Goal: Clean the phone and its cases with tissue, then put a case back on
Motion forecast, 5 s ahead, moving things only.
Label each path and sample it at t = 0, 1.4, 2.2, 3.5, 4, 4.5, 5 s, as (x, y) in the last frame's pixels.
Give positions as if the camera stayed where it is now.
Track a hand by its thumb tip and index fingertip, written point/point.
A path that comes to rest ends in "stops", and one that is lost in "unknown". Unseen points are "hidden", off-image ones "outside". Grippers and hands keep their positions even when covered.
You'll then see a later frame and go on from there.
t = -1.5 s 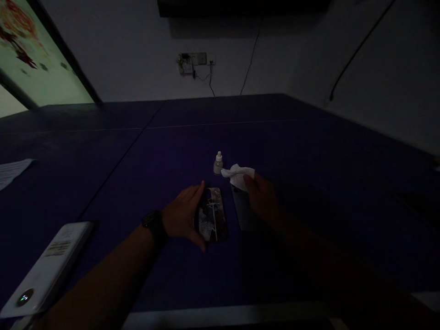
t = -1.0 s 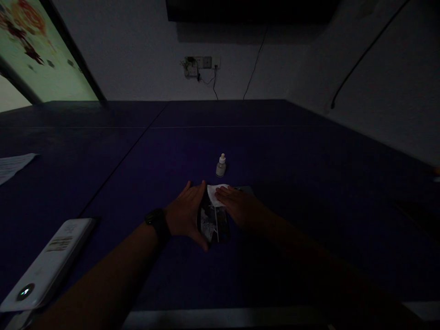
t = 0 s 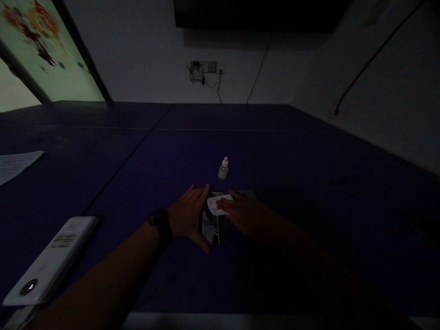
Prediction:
white tissue: (218, 204) (218, 204) (216, 197) (219, 201) (217, 204) (207, 217) (211, 215)
right hand: (224, 216)/(212, 210) (225, 214)/(210, 209) (226, 211)/(212, 200) (227, 211)/(215, 205) (228, 216)/(212, 208) (217, 230)/(202, 223) (221, 227)/(203, 221)

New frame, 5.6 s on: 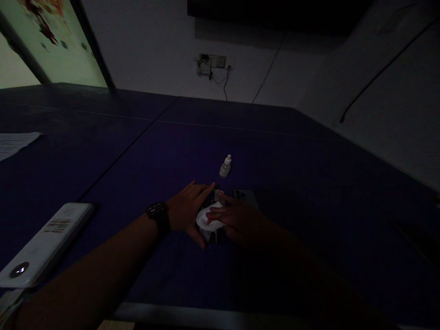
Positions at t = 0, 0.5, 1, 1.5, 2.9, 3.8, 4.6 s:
white tissue: (208, 217) (210, 219) (215, 203) (220, 210) (219, 201) (201, 234) (211, 235)
patterned phone case with white lining: (212, 218) (212, 216) (212, 218) (212, 218) (213, 217) (213, 208) (213, 210)
left hand: (203, 252)/(216, 185) (204, 253)/(211, 186) (205, 250)/(210, 190) (205, 249)/(211, 190) (204, 249)/(211, 190) (205, 232)/(209, 189) (204, 244)/(211, 190)
right hand: (220, 228)/(202, 222) (224, 233)/(205, 225) (227, 220)/(211, 208) (230, 221)/(212, 213) (229, 217)/(214, 206) (220, 249)/(197, 238) (225, 247)/(203, 243)

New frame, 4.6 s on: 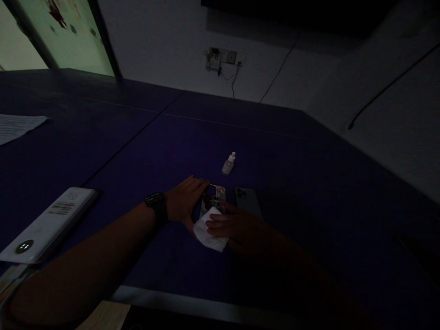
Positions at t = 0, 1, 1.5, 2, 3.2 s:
white tissue: (210, 229) (211, 231) (218, 234) (218, 215) (245, 176)
left hand: (202, 237)/(212, 186) (201, 239)/(213, 185) (200, 241)/(212, 185) (200, 242)/(214, 185) (212, 255)/(219, 169)
right hand: (222, 242)/(201, 236) (227, 242)/(207, 241) (235, 243)/(216, 243) (237, 231)/(214, 224) (249, 187)/(238, 174)

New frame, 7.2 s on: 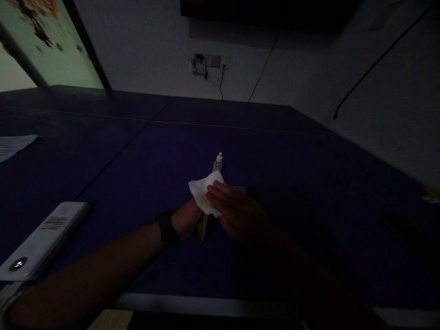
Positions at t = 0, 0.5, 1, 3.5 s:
white tissue: (207, 192) (188, 215) (237, 174) (212, 182)
patterned phone case with white lining: hidden hidden (227, 200) (206, 215)
right hand: (221, 215)/(202, 201) (196, 244)/(186, 217) (220, 227)/(238, 180) (204, 229)/(202, 189)

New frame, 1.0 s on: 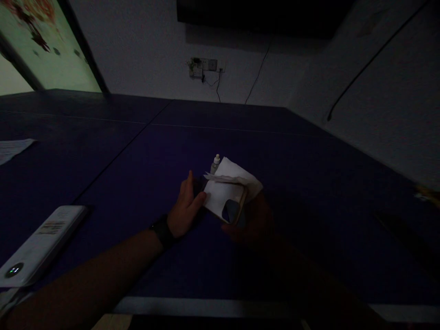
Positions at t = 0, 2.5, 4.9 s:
white tissue: (234, 175) (209, 183) (195, 202)
patterned phone case with white lining: (225, 201) (204, 217) (200, 184)
left hand: (203, 196)/(199, 171) (192, 188)/(228, 202) (190, 181)/(212, 188)
right hand: (218, 228)/(235, 181) (202, 230)/(200, 191) (201, 234)/(192, 212)

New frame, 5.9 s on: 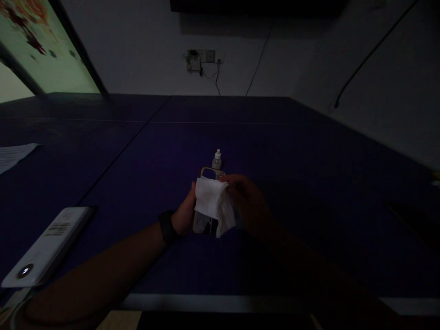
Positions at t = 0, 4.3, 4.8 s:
white tissue: (215, 204) (257, 161) (253, 164)
patterned phone case with white lining: (209, 201) (193, 198) (193, 198)
blue-gray smartphone: hidden (235, 195) (231, 207)
left hand: (199, 180)/(223, 185) (249, 196)/(232, 171) (219, 184)/(233, 184)
right hand: (227, 187)/(224, 188) (260, 159)/(259, 159) (259, 161)/(257, 160)

